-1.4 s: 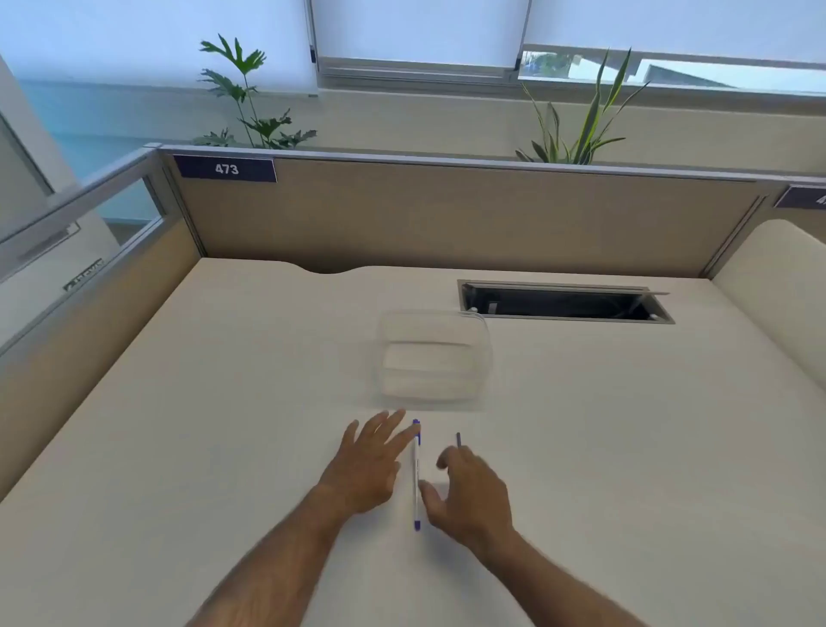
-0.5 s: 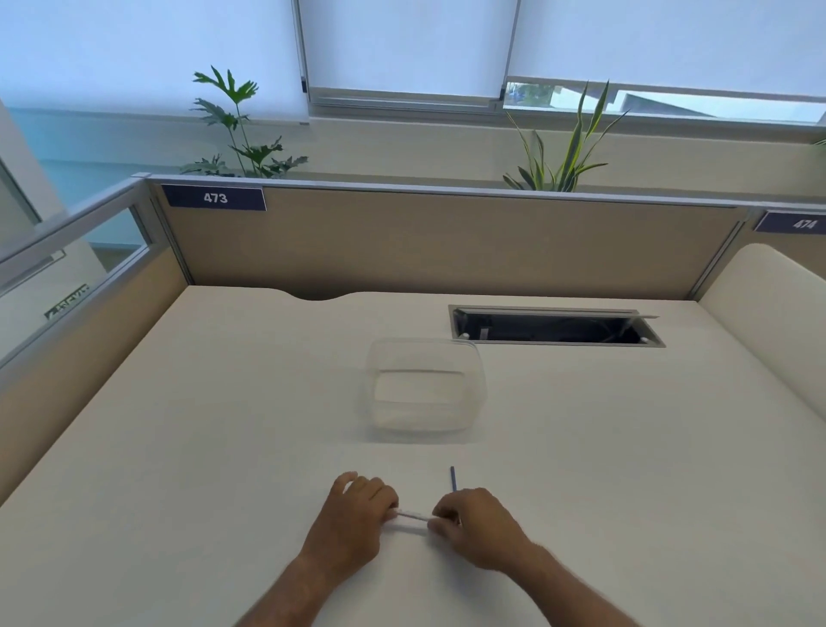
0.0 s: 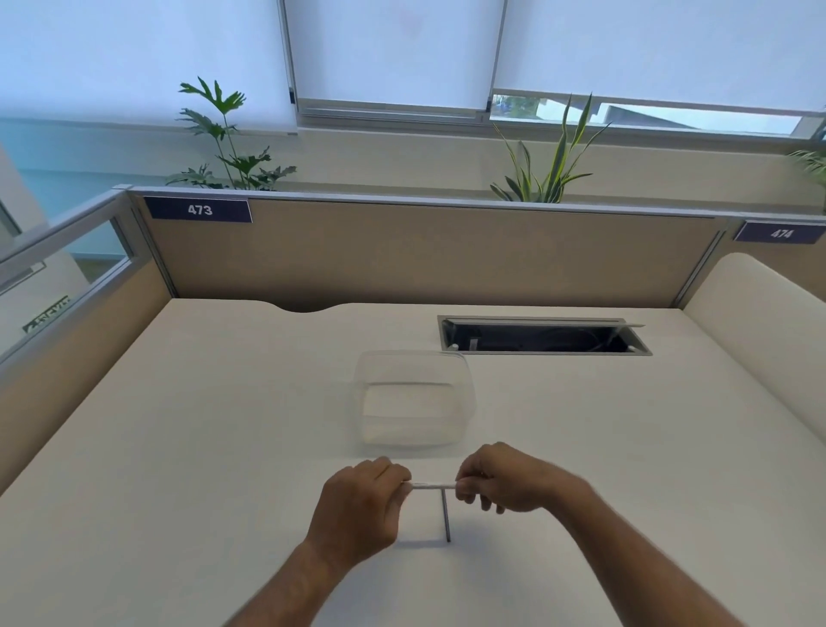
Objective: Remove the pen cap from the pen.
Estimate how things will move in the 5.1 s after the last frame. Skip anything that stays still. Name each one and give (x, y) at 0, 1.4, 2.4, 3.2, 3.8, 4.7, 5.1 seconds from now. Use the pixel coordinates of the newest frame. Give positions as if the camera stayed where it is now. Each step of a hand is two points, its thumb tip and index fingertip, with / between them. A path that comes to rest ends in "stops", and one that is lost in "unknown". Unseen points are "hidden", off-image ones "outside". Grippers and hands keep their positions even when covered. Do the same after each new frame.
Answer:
white pen with blue cap: (423, 486) (419, 454) (411, 445) (405, 442) (404, 444) (416, 448) (406, 446)
left hand: (404, 489)/(401, 488) (427, 465)/(418, 446) (436, 459)/(425, 445) (433, 452)/(418, 450) (436, 452)/(420, 441) (435, 453)/(423, 437) (431, 443)/(415, 445)
right hand: (462, 482)/(463, 500) (455, 451)/(456, 468) (462, 441)/(462, 455) (458, 439)/(456, 450) (455, 443)/(448, 437) stops

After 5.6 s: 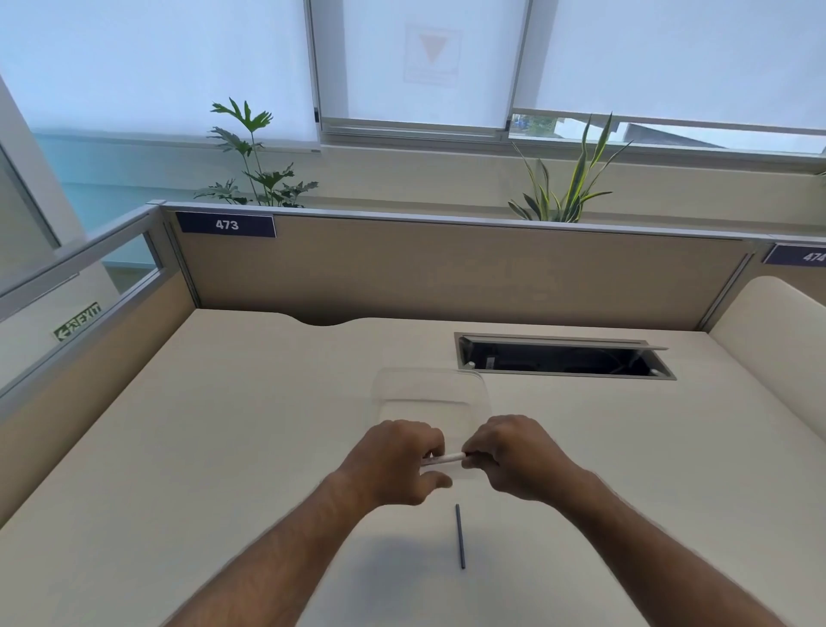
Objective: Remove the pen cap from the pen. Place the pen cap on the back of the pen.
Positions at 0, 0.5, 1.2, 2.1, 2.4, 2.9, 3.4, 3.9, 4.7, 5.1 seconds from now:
white pen with blue cap: (429, 462) (413, 454) (418, 440) (413, 454) (417, 468) (436, 466) (440, 473) (427, 472) (435, 459) (455, 444)
small blue pen end plug: hidden (474, 450) (493, 414) (500, 504) (496, 497) stops
left hand: (446, 477)/(434, 461) (427, 449)/(417, 456) (424, 435)/(430, 441) (424, 451)/(419, 452) (423, 448)/(420, 450) (413, 455)/(413, 452) (399, 469)/(414, 475) (358, 465)/(415, 466) (347, 456)/(416, 451) (347, 456)/(415, 450)
right hand: (465, 457)/(463, 457) (482, 451)/(482, 450) (493, 428)/(492, 417) (500, 510)/(513, 527) (480, 500)/(490, 506) (464, 457)/(464, 457) (448, 462)/(458, 430) (426, 473)/(433, 430) (430, 469)/(441, 419) (447, 454)/(478, 401)

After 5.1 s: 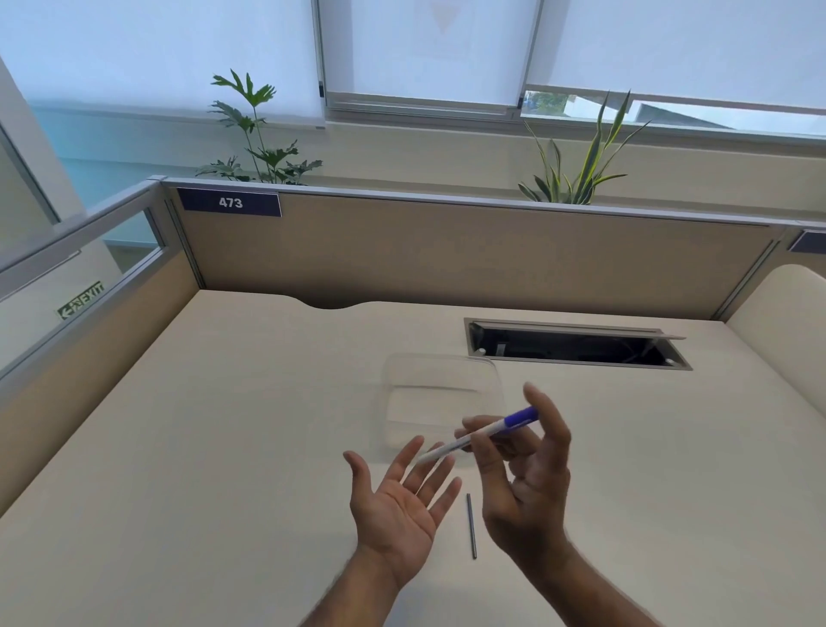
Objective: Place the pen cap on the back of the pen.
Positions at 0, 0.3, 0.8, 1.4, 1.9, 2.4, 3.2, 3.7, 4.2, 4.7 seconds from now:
white pen with blue cap: (475, 437) (446, 473) (489, 436) (479, 427) (446, 475) (455, 468) (456, 469) (479, 451) (453, 477) (434, 441)
thin black pen refill: hidden hidden hidden hidden hidden (430, 498) (436, 496) (425, 483) (451, 480) (466, 428)
left hand: (359, 445)/(428, 440) (367, 449)/(438, 443) (364, 447)/(435, 443) (409, 452)/(429, 464) (406, 521)/(383, 482) (406, 520)/(382, 481) (448, 497)/(440, 493) (436, 482)/(442, 486) (460, 478)/(470, 489) (441, 462)/(452, 453)
right hand: (466, 447)/(501, 393) (435, 486)/(460, 416) (458, 460)/(491, 395) (466, 435)/(501, 377) (444, 484)/(443, 439) (456, 469)/(468, 423) (457, 474)/(468, 422) (473, 440)/(501, 386) (457, 452)/(472, 425) (459, 417)/(462, 423)

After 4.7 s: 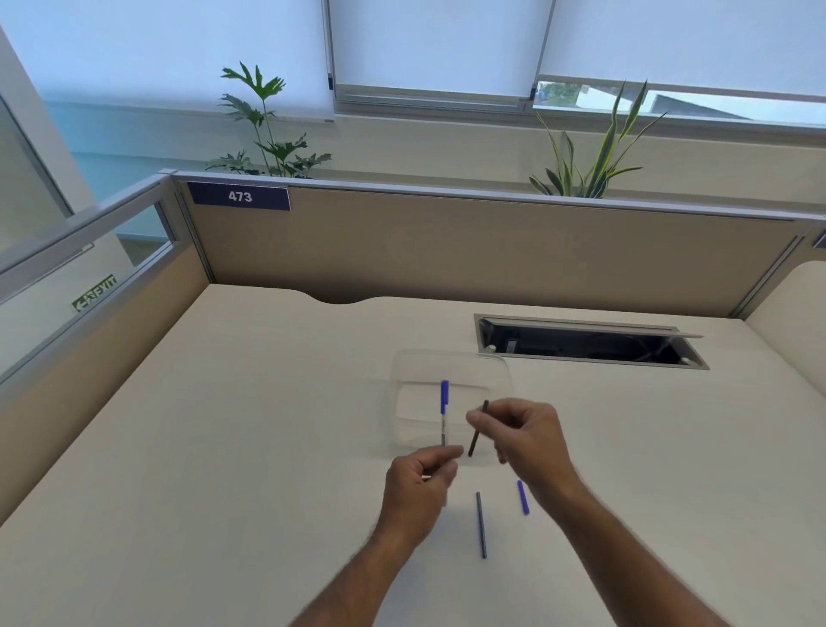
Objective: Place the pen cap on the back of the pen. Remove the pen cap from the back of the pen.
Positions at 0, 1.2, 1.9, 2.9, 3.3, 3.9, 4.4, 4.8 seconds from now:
white pen with blue cap: (444, 440) (430, 456) (433, 465) (443, 480) (443, 482) (447, 479) stops
thin blue pen refill: (480, 525) (482, 526) (483, 514) (498, 426) (497, 426) (500, 422) (497, 428) (480, 438)
left hand: (451, 461)/(463, 452) (449, 449)/(442, 450) (447, 464)/(447, 464) (464, 475)/(461, 467) (465, 474)/(462, 467) (463, 471)/(464, 463) (467, 472)/(468, 468) (468, 469)/(467, 459)
right hand: (470, 416)/(473, 422) (468, 517)/(500, 522) (485, 510)/(491, 517) (500, 426)/(516, 394) (500, 426)/(516, 394) (503, 423)/(527, 387) (496, 430)/(525, 392) (477, 452)/(499, 408)

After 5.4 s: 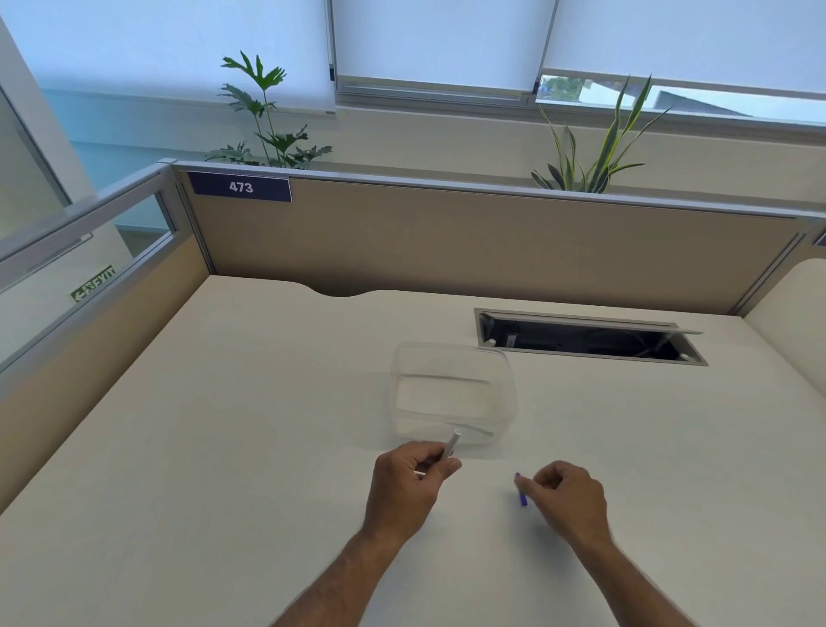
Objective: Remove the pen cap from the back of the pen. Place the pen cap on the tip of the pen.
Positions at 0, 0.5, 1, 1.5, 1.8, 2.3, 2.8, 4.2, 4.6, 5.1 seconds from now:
white pen with blue cap: (438, 462) (436, 463) (440, 466) (441, 467) (433, 464) (427, 466) (428, 473) (462, 489) (458, 480) (448, 478)
small blue pen end plug: (521, 491) (517, 487) (518, 495) (499, 452) (499, 440) (499, 446) (498, 458) hidden hidden hidden
left hand: (455, 461)/(453, 455) (455, 464)/(452, 456) (463, 468)/(457, 459) (460, 464)/(458, 457) (457, 460)/(458, 448) (458, 463)/(457, 448) (459, 469)/(461, 456) (466, 480)/(470, 496) (476, 480)/(472, 474) (469, 476)/(472, 476)
right hand: (518, 482)/(535, 491) (521, 504)/(534, 514) (527, 511)/(539, 515) (514, 458)/(511, 453) (513, 448)/(514, 436) (512, 454)/(510, 442) (508, 466)/(507, 453) (495, 484)/(493, 478) (499, 479)/(495, 489) (498, 475)/(494, 486)

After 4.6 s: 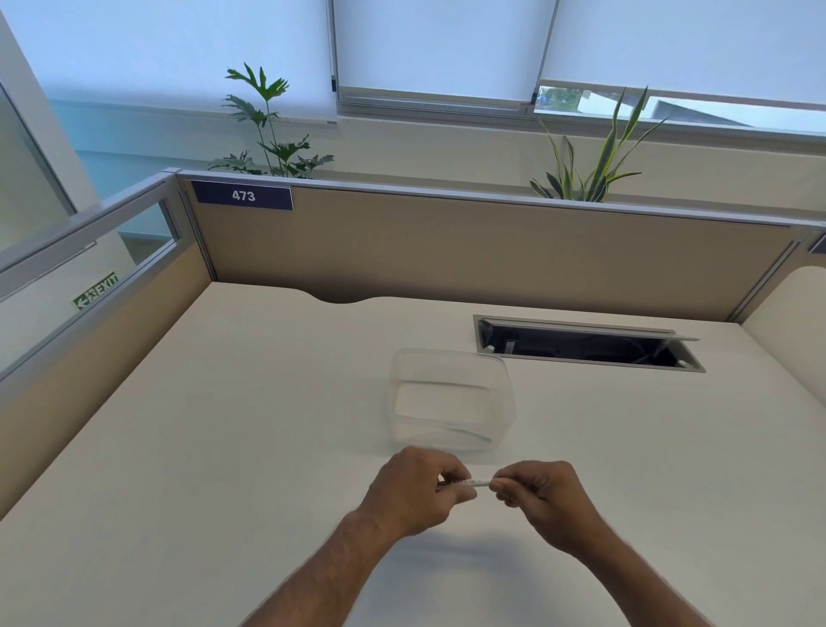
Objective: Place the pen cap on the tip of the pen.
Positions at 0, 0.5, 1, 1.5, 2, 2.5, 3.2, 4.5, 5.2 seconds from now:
left hand: (473, 485)/(469, 479) (466, 482)/(469, 481) (476, 489)/(458, 487) (454, 480)/(456, 486) (460, 478)/(458, 503) (460, 485)/(461, 488) (454, 486)/(454, 500) (467, 483)/(465, 482) (466, 492)/(466, 517)
right hand: (496, 484)/(492, 494) (495, 480)/(491, 491) (488, 481)/(483, 490) (493, 483)/(493, 494) (496, 485)/(496, 490) (495, 485)/(495, 497) (489, 484)/(493, 496) (498, 465)/(507, 494) (505, 476)/(513, 501)

